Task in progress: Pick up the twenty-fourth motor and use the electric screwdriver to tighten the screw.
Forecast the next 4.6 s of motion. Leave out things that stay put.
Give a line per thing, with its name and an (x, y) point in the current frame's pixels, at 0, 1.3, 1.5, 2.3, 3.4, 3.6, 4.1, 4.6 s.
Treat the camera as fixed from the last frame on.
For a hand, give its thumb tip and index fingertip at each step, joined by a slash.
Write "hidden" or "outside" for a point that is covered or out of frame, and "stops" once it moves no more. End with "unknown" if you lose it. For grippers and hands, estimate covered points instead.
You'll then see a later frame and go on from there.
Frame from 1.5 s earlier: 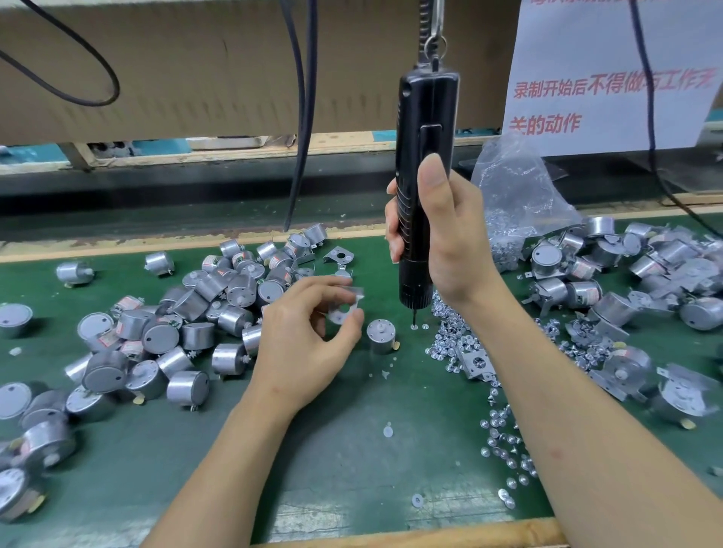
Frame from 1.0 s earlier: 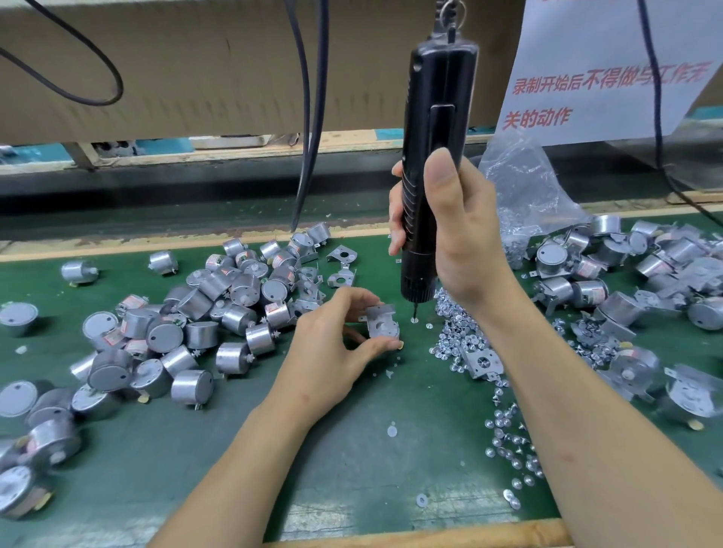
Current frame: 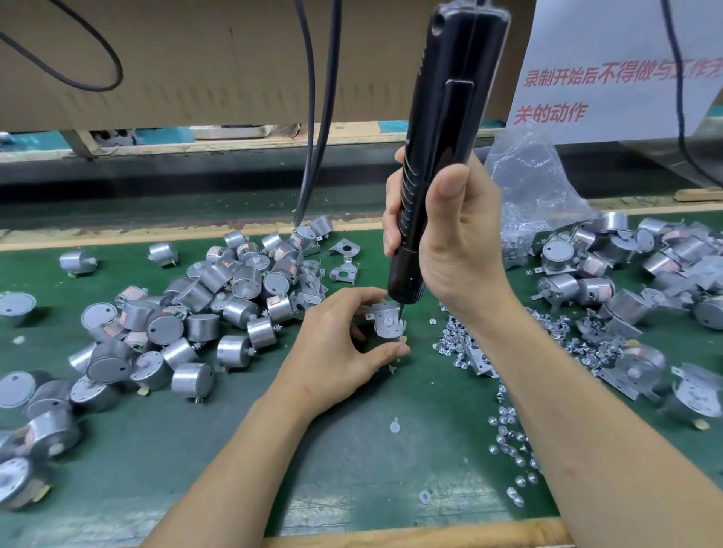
black electric screwdriver: (438, 153) (414, 178) (408, 179) (402, 178) (439, 195) (438, 196) (449, 182) (439, 195)
left hand: (408, 347)/(390, 295) (401, 347)/(384, 317) (401, 342)/(378, 318) (403, 339)/(379, 316) (390, 320)/(390, 307) (391, 319)/(390, 305) (407, 341)/(391, 310) (401, 339)/(389, 311)
right hand: (426, 149)/(387, 183) (407, 158)/(371, 206) (401, 161)/(368, 213) (396, 166)/(380, 207) (456, 149)/(399, 204) (452, 151)/(400, 205) (470, 144)/(408, 200) (452, 153)/(404, 209)

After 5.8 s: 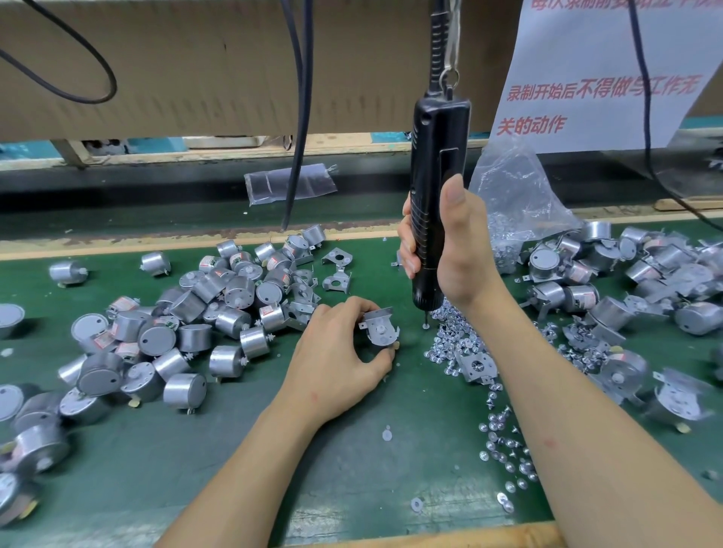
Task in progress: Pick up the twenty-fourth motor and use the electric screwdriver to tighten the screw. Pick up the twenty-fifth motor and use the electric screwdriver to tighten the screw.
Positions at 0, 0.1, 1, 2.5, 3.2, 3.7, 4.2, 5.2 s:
black electric screwdriver: (434, 203) (434, 203) (422, 176) (421, 150) (440, 84) (440, 84) (440, 84) (465, 110)
round silver motor: (382, 336) (382, 335) (387, 338) (388, 337) (398, 362) (530, 344) (664, 254) hidden
flat metal mounting bracket: (380, 327) (379, 326) (386, 330) (388, 330) (395, 354) (522, 329) hidden hidden
round silver motor: (254, 342) (254, 342) (254, 342) (254, 342) (254, 342) (254, 342) (254, 342) (374, 316)
left hand: (393, 347)/(381, 319) (394, 346)/(381, 319) (402, 354)/(386, 322) (404, 348)/(384, 320) (414, 387)/(399, 355) (515, 359)/(493, 308) (442, 343)/(426, 321) (375, 320)/(372, 297)
right hand: (441, 162)/(399, 214) (439, 163)/(400, 215) (424, 148)/(383, 186) (401, 158)/(384, 202) (384, 313)/(392, 313) (520, 329)/(502, 310) (676, 230)/(581, 227) (465, 134)/(417, 187)

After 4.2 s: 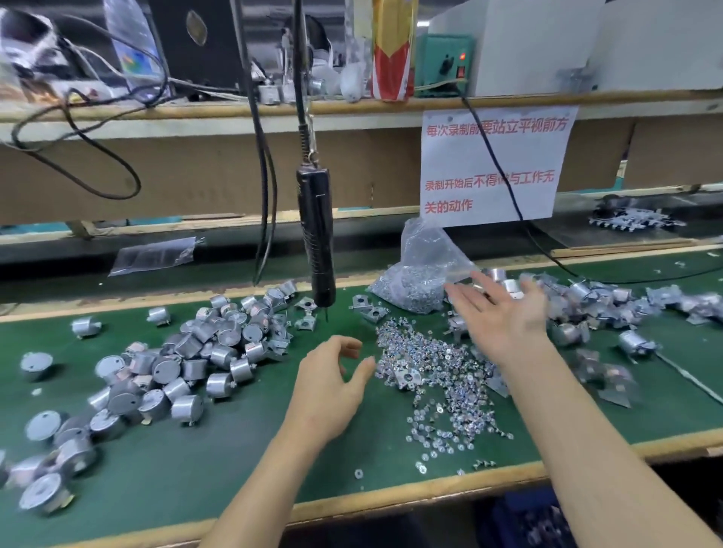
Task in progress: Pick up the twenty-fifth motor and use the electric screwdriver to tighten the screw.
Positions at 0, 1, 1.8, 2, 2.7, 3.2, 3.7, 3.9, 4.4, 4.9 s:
black electric screwdriver: (317, 235) (325, 244) (324, 254) (328, 253) (311, 255) (309, 257) (305, 258) (304, 254) (300, 257) (301, 262)
round silver motor: (241, 369) (330, 346) (322, 352) stops
flat metal mounting bracket: hidden hidden hidden hidden hidden hidden (308, 315) (307, 318) (304, 326) (301, 335)
left hand: (372, 359)/(363, 345) (330, 348)/(329, 331) (334, 335)/(323, 324) (331, 325)/(322, 320) (301, 319)/(310, 301) (324, 316)/(316, 313) (313, 313)/(315, 306) (282, 307)/(299, 297) (336, 353)/(318, 345) (291, 318)/(293, 325)
right hand: (515, 275)/(464, 275) (366, 228)/(354, 253) (361, 236)/(351, 261) (362, 236)/(352, 264) (349, 243)/(340, 273) (350, 242)/(338, 270) (344, 243)/(335, 270) (345, 239)/(336, 264) (342, 249)/(334, 279) (342, 251)/(333, 278)

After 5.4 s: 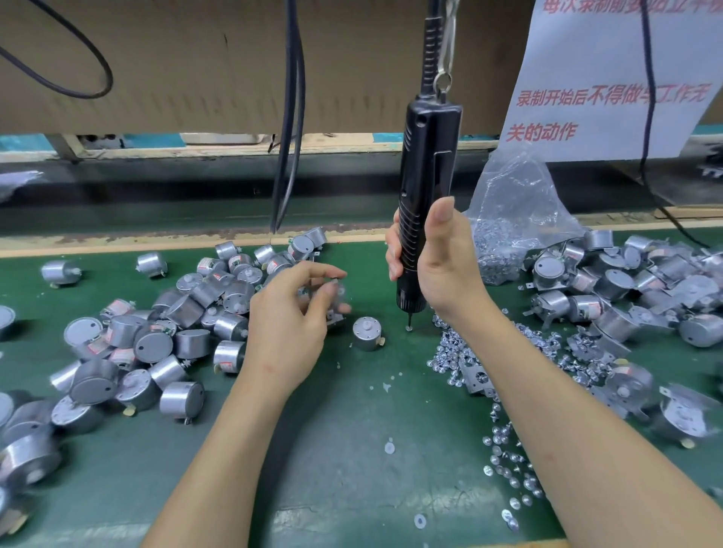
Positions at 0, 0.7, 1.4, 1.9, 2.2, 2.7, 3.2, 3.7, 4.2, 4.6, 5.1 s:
black electric screwdriver: (424, 205) (422, 206) (424, 204) (418, 200) (420, 201) (419, 205) (430, 188) (413, 190) (402, 197) (396, 200) (395, 201)
flat metal mounting bracket: (336, 294) (362, 311) (364, 322) (375, 332) (376, 332) stops
left hand: (328, 285)/(342, 276) (351, 298)/(349, 298) (380, 352)/(370, 280) (391, 357)/(377, 318) (386, 354)/(377, 320) (384, 355)/(381, 320) (385, 355)/(383, 320) (386, 352)/(369, 336) (388, 352)/(375, 328) (388, 350)/(374, 322) (389, 350)/(372, 319)
right hand: (428, 184)/(387, 228) (425, 189)/(384, 226) (429, 188)/(386, 225) (414, 195)/(387, 225) (415, 195)/(385, 223) (416, 198)/(384, 228) (449, 176)/(388, 210) (428, 181)/(370, 229) (410, 194)/(359, 235) (398, 189)/(360, 241) (395, 188)/(357, 241)

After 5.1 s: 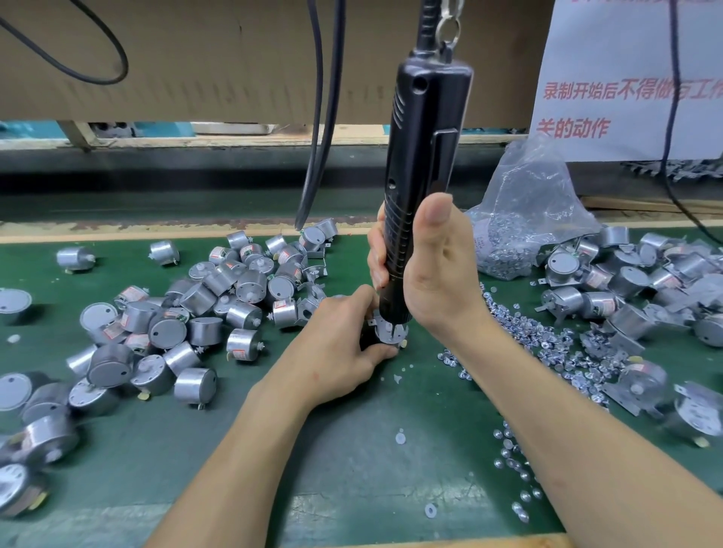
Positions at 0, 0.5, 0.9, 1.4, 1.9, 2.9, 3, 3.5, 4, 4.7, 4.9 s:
black electric screwdriver: (416, 190) (419, 189) (473, 164) (479, 185) (471, 191) (466, 194) (461, 193) (455, 155) (438, 160) (429, 169) (425, 171)
left hand: (401, 342)/(383, 311) (401, 342)/(383, 311) (403, 344)/(393, 309) (400, 322)/(389, 315) (408, 343)/(388, 316) stops
right hand: (419, 175)/(373, 231) (431, 176)/(379, 222) (541, 147)/(420, 196) (530, 154)/(438, 213) (516, 157)/(436, 217) (513, 163)/(429, 224) (511, 164)/(425, 221) (501, 145)/(405, 193) (475, 147)/(389, 195) (466, 154)/(383, 203) (462, 155)/(384, 204)

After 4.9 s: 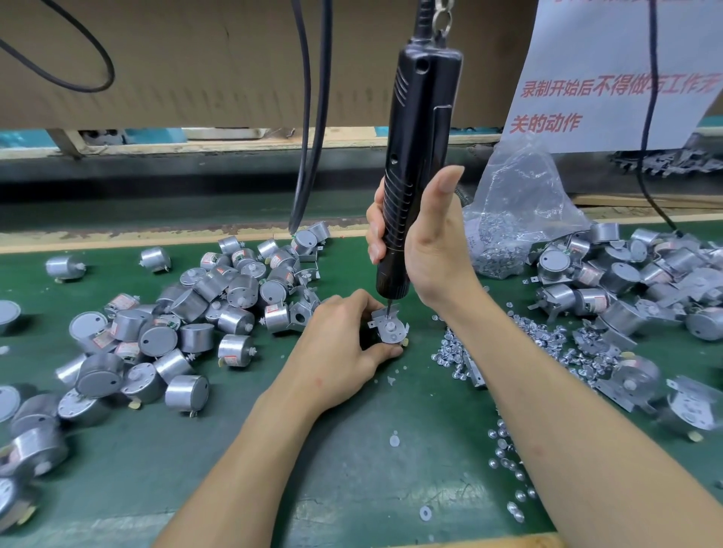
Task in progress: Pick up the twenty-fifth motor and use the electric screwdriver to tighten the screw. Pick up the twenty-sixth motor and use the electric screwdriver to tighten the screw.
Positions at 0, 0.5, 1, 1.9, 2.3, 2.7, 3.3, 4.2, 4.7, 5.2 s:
black electric screwdriver: (411, 172) (405, 175) (405, 176) (324, 178) (324, 178) (324, 178) (413, 153) (459, 192) (453, 199) (456, 197)
round silver motor: (390, 332) (390, 332) (390, 331) (394, 312) (548, 280) hidden hidden hidden hidden hidden
flat metal mounting bracket: (389, 324) (389, 325) (389, 324) (388, 303) hidden hidden hidden hidden hidden hidden
round silver motor: (277, 318) (277, 318) (277, 318) (277, 318) (277, 318) (283, 316) (291, 314) (376, 325) stops
left hand: (403, 345)/(384, 314) (405, 343)/(382, 311) (405, 341)/(381, 311) (406, 330)/(397, 292) (417, 352)/(412, 322) (316, 346)/(311, 329) (292, 318)/(271, 299) (386, 324)/(389, 295) (388, 330)/(377, 311) (388, 331)/(377, 312)
right hand: (444, 155)/(371, 206) (429, 146)/(374, 216) (437, 156)/(378, 219) (404, 295)/(406, 271) (553, 270)/(525, 277) (553, 220)/(518, 233) (368, 128)/(389, 172) (510, 151)/(426, 214) (500, 154)/(424, 223) (507, 155)/(422, 222)

